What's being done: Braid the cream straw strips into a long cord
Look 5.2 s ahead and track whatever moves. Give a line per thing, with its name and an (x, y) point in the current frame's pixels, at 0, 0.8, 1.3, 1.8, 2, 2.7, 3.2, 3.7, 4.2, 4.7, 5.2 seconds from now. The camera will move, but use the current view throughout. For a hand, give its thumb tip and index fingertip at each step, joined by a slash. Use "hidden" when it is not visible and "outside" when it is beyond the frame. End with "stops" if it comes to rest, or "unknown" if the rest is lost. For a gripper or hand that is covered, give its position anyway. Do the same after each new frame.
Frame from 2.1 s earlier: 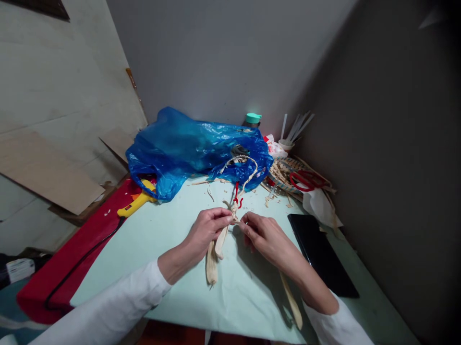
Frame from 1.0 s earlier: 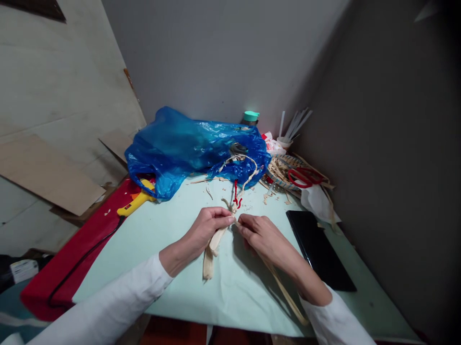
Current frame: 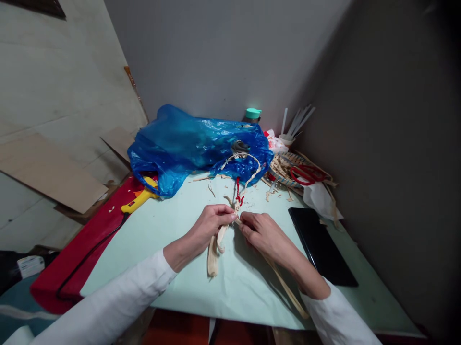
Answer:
left hand: (240, 217)/(237, 219) (240, 219)/(239, 219) (236, 222)/(232, 227) (244, 237)/(250, 243) (251, 244)/(244, 254) (241, 219)/(238, 217) (236, 218)/(234, 222) (238, 217)/(237, 220) (239, 219)/(238, 219) (235, 225)/(234, 220) (240, 236)/(239, 246)
right hand: (243, 224)/(246, 233) (235, 215)/(237, 231) (238, 215)/(244, 233) (242, 215)/(236, 224) (243, 216)/(237, 222) (243, 222)/(236, 215) (239, 220)/(243, 231) (237, 232)/(235, 229) (235, 215)/(232, 226) (235, 220)/(240, 238) (241, 221)/(241, 239)

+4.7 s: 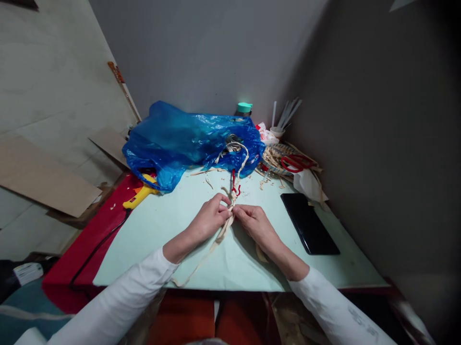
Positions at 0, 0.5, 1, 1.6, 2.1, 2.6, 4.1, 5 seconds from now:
left hand: (233, 211)/(232, 207) (238, 220)/(238, 229) (235, 203)/(234, 208) (237, 208)/(235, 218) (239, 209)/(238, 213) (240, 215)/(236, 213) (237, 214)/(235, 223) (240, 219)/(238, 222)
right hand: (233, 207)/(239, 223) (238, 207)/(239, 223) (237, 206)/(239, 222) (241, 215)/(241, 224) (239, 215)/(237, 222) (232, 208)/(236, 221) (239, 221)/(243, 231) (234, 212)/(235, 222)

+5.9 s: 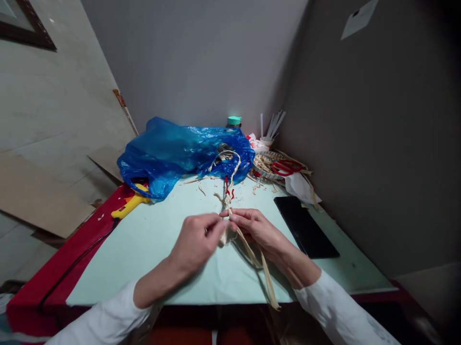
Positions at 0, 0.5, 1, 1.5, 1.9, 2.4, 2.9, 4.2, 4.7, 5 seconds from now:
left hand: (232, 224)/(224, 236) (230, 219)/(228, 222) (232, 218)/(227, 225) (231, 221)/(228, 227) (230, 221)/(227, 228) (233, 220)/(230, 229) (234, 220)/(227, 227) stops
right hand: (227, 216)/(224, 222) (228, 223)/(226, 235) (228, 220)/(233, 234) (232, 226)/(236, 236) (268, 181)/(257, 179) (256, 189)/(256, 192) (287, 168)/(291, 168) unknown

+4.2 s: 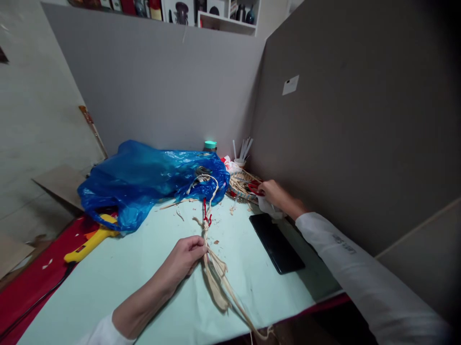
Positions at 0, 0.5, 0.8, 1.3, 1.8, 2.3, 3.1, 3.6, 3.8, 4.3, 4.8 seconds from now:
single cream straw strip: hidden (261, 186) (260, 181) (255, 172) (248, 161) (220, 273) (212, 299) (213, 306) (214, 307) (201, 316) (188, 319)
left hand: (212, 245)/(206, 253) (212, 245)/(206, 253) (213, 245)/(206, 253) (212, 244)/(207, 252) (212, 244)/(207, 252) (208, 243)/(208, 245) (209, 244)/(211, 248) (209, 245)/(211, 248) (209, 247)/(208, 247) (208, 252)/(208, 240) (207, 253)/(208, 244)

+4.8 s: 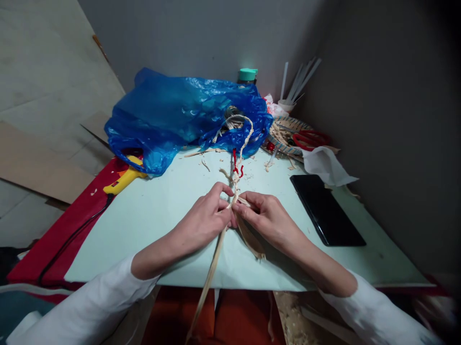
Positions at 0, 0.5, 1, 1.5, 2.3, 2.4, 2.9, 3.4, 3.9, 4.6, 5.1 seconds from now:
single cream straw strip: (214, 265) (167, 274) (175, 274) (184, 272) hidden hidden hidden hidden hidden hidden hidden
left hand: (237, 209)/(237, 199) (237, 201)/(231, 214) (238, 205)/(235, 220) (242, 203)/(245, 215) (226, 208)/(224, 227) (225, 209)/(223, 227) (229, 217)/(226, 235) (251, 238)/(246, 236) (248, 206)/(244, 210) (237, 215)/(236, 220) (239, 211)/(236, 218)
right hand: (235, 205)/(239, 220) (241, 204)/(248, 221) (238, 225)/(233, 225) (241, 201)/(238, 213) (240, 203)/(253, 227) (239, 203)/(252, 228) (236, 205)/(235, 225) (238, 208)/(234, 221) (239, 207)/(244, 224) (244, 220)/(246, 233) (236, 232)/(234, 242)

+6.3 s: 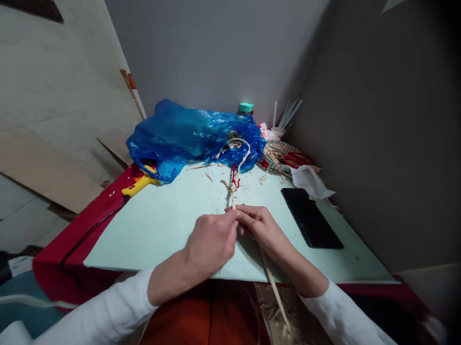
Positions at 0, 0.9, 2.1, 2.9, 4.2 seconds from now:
left hand: (233, 224)/(236, 230) (234, 216)/(234, 217) (235, 217)/(232, 217) (237, 241)/(242, 242) (234, 215)/(237, 222)
right hand: (232, 211)/(230, 223) (231, 216)/(223, 221) (227, 210)/(227, 222) (233, 209)/(225, 218) (233, 233)/(227, 234)

